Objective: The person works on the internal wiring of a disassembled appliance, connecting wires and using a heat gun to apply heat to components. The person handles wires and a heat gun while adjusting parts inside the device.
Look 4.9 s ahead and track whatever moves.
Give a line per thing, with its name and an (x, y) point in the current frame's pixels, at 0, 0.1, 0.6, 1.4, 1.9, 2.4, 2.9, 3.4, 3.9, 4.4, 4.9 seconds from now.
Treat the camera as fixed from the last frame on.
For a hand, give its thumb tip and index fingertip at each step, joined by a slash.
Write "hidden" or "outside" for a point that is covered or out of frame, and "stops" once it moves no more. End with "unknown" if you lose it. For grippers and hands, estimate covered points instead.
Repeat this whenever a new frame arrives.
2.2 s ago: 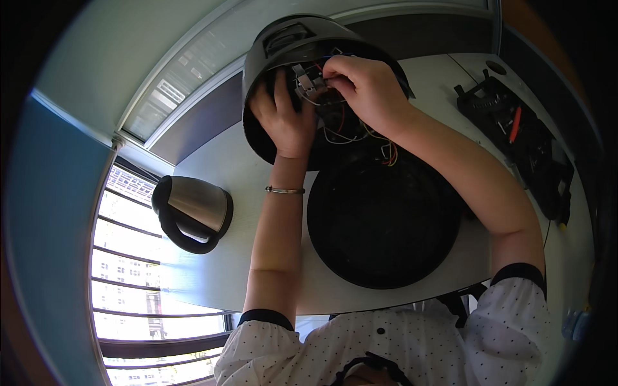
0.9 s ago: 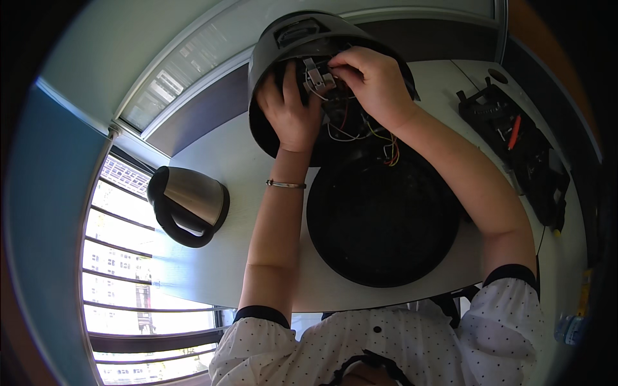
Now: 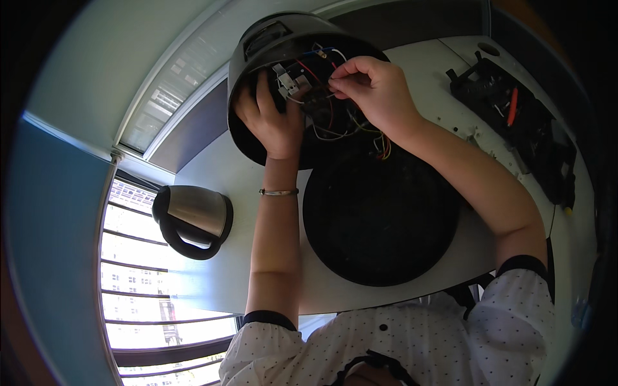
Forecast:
small copper contact strip: (328, 87) (332, 94) (465, 107) (497, 153) stops
flat silver metal lever: hidden hidden (521, 161) (521, 161) (521, 161) (522, 160) (502, 145) (459, 118) (348, 88) (317, 93) (322, 97)
left hand: (301, 89)/(263, 71) (301, 87)/(264, 71) (297, 82)/(260, 69) (291, 83)/(259, 72) (283, 81)/(253, 73) (280, 82)/(252, 73) (297, 87)/(260, 73) (302, 86)/(265, 69) (304, 86)/(268, 69) stops
right hand: (333, 79)/(331, 78) (337, 81)/(336, 78) (468, 92)/(468, 90) (504, 148)/(502, 141) (522, 167)/(521, 167) (527, 170)/(526, 164) (527, 162)/(528, 163) (476, 123)/(478, 128) (368, 94)/(360, 85) (335, 90)/(333, 83) (331, 82)/(336, 79)

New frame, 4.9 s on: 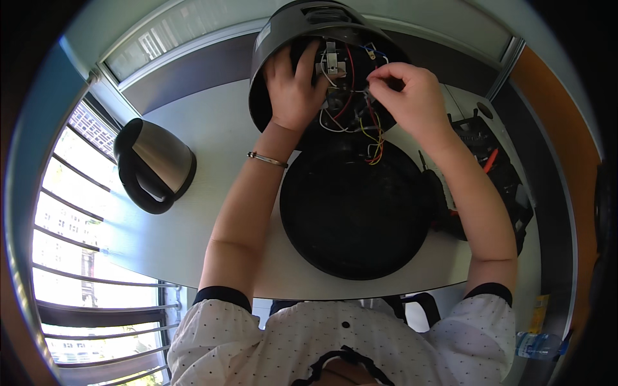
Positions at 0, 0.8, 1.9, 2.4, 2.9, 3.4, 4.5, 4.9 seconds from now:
gray cooker body with exposed wiring: (328, 75) (325, 69) (325, 65) stops
flat silver metal lever: (361, 91) (352, 62) (355, 62) (348, 45) (341, 29) (334, 14) stops
left hand: (334, 71)/(317, 41) (328, 68)/(321, 39) (331, 73)/(315, 38) (332, 74)/(313, 40) (333, 75)/(315, 41) (335, 75)/(319, 40) (334, 75)/(332, 45) (328, 70)/(324, 44)
right hand: (367, 82)/(369, 81) (330, 65)/(349, 71) (333, 65)/(352, 68) (356, 58)/(371, 39) (343, 37)/(339, 21) (354, 41)/(355, 24) (353, 41)/(340, 25) (343, 43)/(333, 18)

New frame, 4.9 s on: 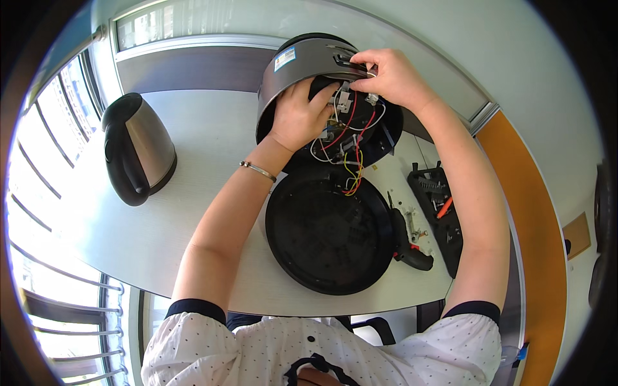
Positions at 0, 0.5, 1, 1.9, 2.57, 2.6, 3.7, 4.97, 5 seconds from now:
flat silver metal lever: (351, 64) (350, 63) (349, 63) (373, 132) (357, 127) (357, 127) (348, 115) (356, 108) (355, 108)
left hand: (329, 107)/(337, 84) (330, 107)/(321, 74) (329, 107)/(317, 73) (327, 105)/(316, 73) (324, 104)/(315, 73) (324, 104)/(315, 73) (323, 104)/(321, 74) (334, 105)/(343, 83) (334, 106)/(344, 84)
right hand: (352, 88)/(351, 63) (349, 91)/(349, 65) (340, 89)/(344, 62) (382, 107)/(384, 126) (362, 125)/(357, 119) (363, 125)/(357, 119) (351, 114)/(348, 111) (364, 110)/(363, 107) (365, 110)/(364, 107)

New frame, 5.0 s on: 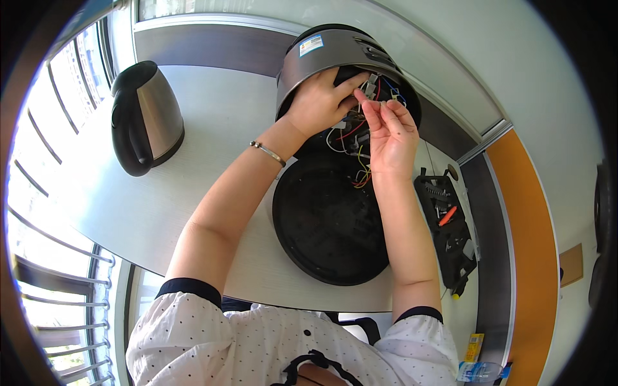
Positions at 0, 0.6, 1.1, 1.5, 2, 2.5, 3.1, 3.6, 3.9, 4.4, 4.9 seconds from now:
flat silver metal lever: (377, 102) (379, 99) (380, 95) (378, 94) (379, 93) (379, 92) (373, 92) stops
right hand: (386, 105)/(386, 102) (387, 102)/(388, 99) (388, 98)/(387, 95) (388, 97)/(388, 92) (388, 96)/(387, 90) (384, 95)/(385, 84) (388, 91)/(425, 79) (377, 79)/(400, 70) (375, 74)/(396, 67) (377, 73)/(390, 62) (379, 74)/(389, 61)

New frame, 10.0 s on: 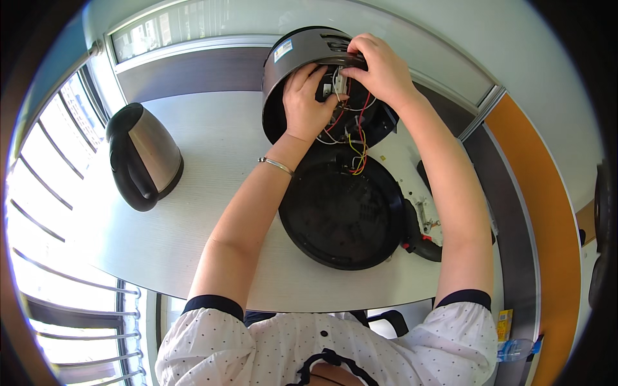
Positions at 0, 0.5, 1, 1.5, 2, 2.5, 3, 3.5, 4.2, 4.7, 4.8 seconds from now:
flat silver metal lever: (341, 84) (341, 84) (340, 84) (341, 84) (340, 85) (341, 87) (339, 82) (331, 77) (326, 77) (330, 83) (332, 85)
left hand: (343, 93)/(327, 70) (336, 95)/(328, 72) (328, 95)/(328, 73) (327, 93)/(329, 72) (328, 96)/(328, 73) (334, 99)/(330, 73) (340, 92)/(331, 71) (334, 89)/(322, 67) (328, 89)/(317, 68) (328, 95)/(321, 72) (329, 97)/(322, 71)

